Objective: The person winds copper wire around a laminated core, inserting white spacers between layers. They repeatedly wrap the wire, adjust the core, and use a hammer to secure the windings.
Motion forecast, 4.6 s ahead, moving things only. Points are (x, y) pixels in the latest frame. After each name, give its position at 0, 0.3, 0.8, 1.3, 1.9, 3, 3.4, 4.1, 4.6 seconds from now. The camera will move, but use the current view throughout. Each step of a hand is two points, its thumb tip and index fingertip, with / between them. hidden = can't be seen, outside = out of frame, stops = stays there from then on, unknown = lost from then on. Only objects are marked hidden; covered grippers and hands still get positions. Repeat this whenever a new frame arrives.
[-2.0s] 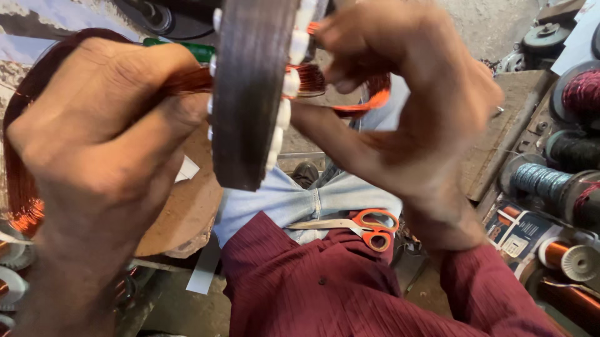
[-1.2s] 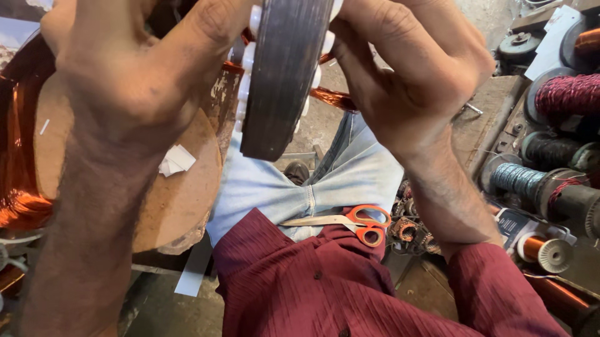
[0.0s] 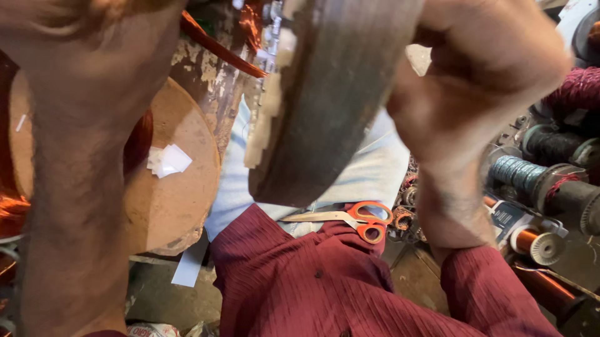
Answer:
small copper wire coil: (234, 51) (230, 64) (248, 52) (347, 52) (374, 26) (378, 42) outside outside outside
left hand: outside/(161, 20) (144, 37)/(207, 4) (184, 52)/(228, 9) (247, 46)/(236, 1) (321, 95)/(278, 43) (314, 47)/(282, 38) (264, 50)/(268, 7) (238, 71)/(262, 5) (244, 52)/outside
right hand: (370, 7)/(388, 14) (404, 13)/(435, 18) (336, 78)/(358, 59) (362, 180)/(375, 131) (583, 40)/outside (427, 93)/outside (350, 34)/(368, 7) (344, 52)/(374, 56) (342, 53)/(349, 44)

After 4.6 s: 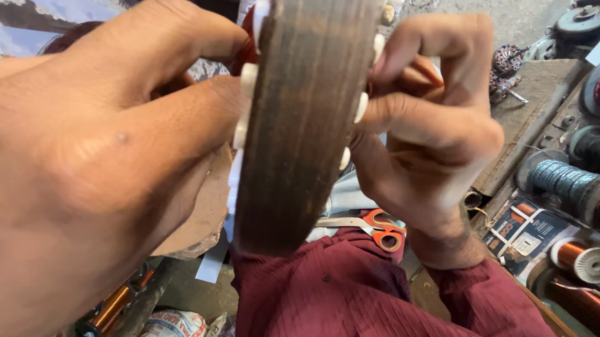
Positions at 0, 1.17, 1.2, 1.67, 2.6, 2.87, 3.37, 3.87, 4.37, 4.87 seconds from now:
small copper wire coil: (246, 51) (347, 91) (347, 91) (223, 72) (225, 98) (225, 98) (225, 98) (225, 98) (225, 98) (256, 14)
small white paper spacer: hidden hidden hidden hidden (175, 198) (229, 199) (255, 227) (268, 216) (351, 133) hidden
left hand: (219, 124)/(250, 76) (198, 135)/(245, 99) (197, 137)/(247, 102) (216, 121)/(212, 111) (145, 219)/(131, 218) (223, 224)/(192, 202) (235, 231)/(232, 232) (247, 215)/(246, 212) (186, 122)/(147, 104) (232, 57)/(202, 45)
right hand: (331, 105)/(335, 104) (322, 119)/(332, 101) (325, 122)/(333, 101) (341, 95)/(340, 97) (227, 195)/(195, 189) (253, 192)/(246, 178) (275, 221)/(269, 214) (287, 203)/(274, 201) (344, 141)/(353, 119) (349, 113)/(360, 79)

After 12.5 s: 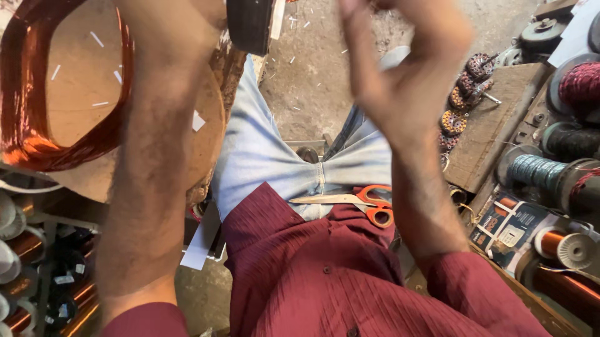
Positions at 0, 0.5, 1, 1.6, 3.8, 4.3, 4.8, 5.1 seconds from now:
laminated stator core ring with white slot liners: (253, 21) (253, 21) (253, 21) (253, 21) (253, 21) (253, 21) outside outside
small copper wire coil: hidden (339, 3) hidden hidden hidden outside outside (294, 36)
metal vise handle: hidden hidden hidden hidden hidden hidden outside (341, 32)
right hand: (327, 13)/(329, 4) outside (275, 134)/(273, 116) (252, 162)/(246, 143) unknown

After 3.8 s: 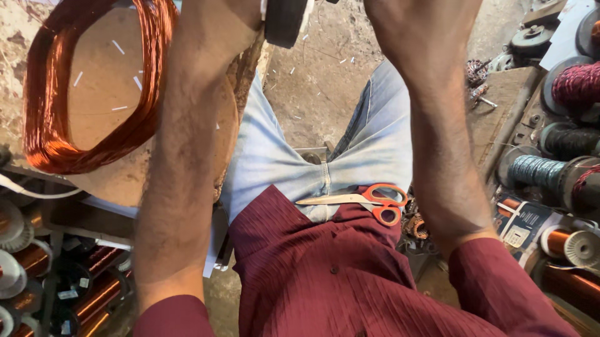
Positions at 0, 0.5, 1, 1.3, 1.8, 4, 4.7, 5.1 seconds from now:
laminated stator core ring with white slot liners: (286, 19) (286, 19) outside outside outside outside outside outside
small copper wire coil: hidden outside outside (308, 43) (331, 14) hidden (320, 23) (327, 10)
metal vise handle: hidden hidden outside (346, 38) outside (348, 34) hidden hidden

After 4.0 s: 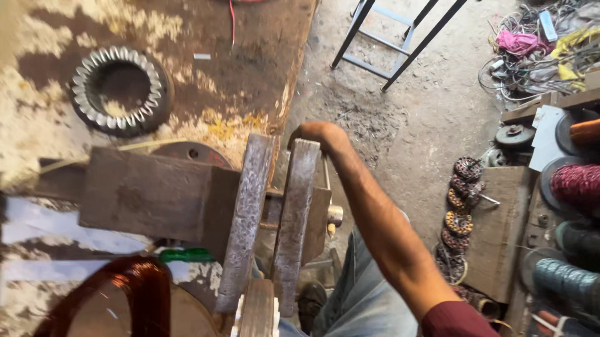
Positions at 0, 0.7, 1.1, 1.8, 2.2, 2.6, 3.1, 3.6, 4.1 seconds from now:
laminated stator core ring with white slot liners: (257, 314) outside stops
small copper wire coil: hidden (288, 234) (290, 232) (270, 235) (282, 242) (286, 243) (283, 240) (285, 243) (281, 220)
left hand: (273, 292)/(243, 296) outside outside outside outside outside outside outside outside
right hand: (306, 145)/(297, 144) (350, 308)/(317, 279) outside (368, 317)/(364, 312) (337, 268)/(328, 263) outside/(318, 330) outside outside outside

